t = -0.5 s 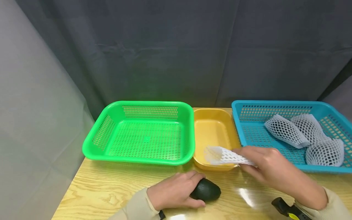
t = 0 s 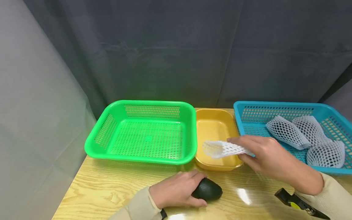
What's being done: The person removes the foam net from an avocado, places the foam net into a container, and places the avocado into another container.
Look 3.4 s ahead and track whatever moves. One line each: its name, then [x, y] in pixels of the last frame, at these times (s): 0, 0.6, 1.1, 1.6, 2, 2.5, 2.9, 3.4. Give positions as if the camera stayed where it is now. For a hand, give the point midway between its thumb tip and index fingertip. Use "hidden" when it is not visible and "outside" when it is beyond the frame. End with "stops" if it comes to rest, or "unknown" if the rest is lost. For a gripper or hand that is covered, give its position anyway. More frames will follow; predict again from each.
white foam net: [223, 149] [219, 139] [214, 129] [213, 116] [210, 110] [208, 107] [206, 108] [204, 112]
right hand: [236, 146] [233, 138] [227, 129] [225, 118] [222, 112] [221, 110] [220, 111] [217, 112]

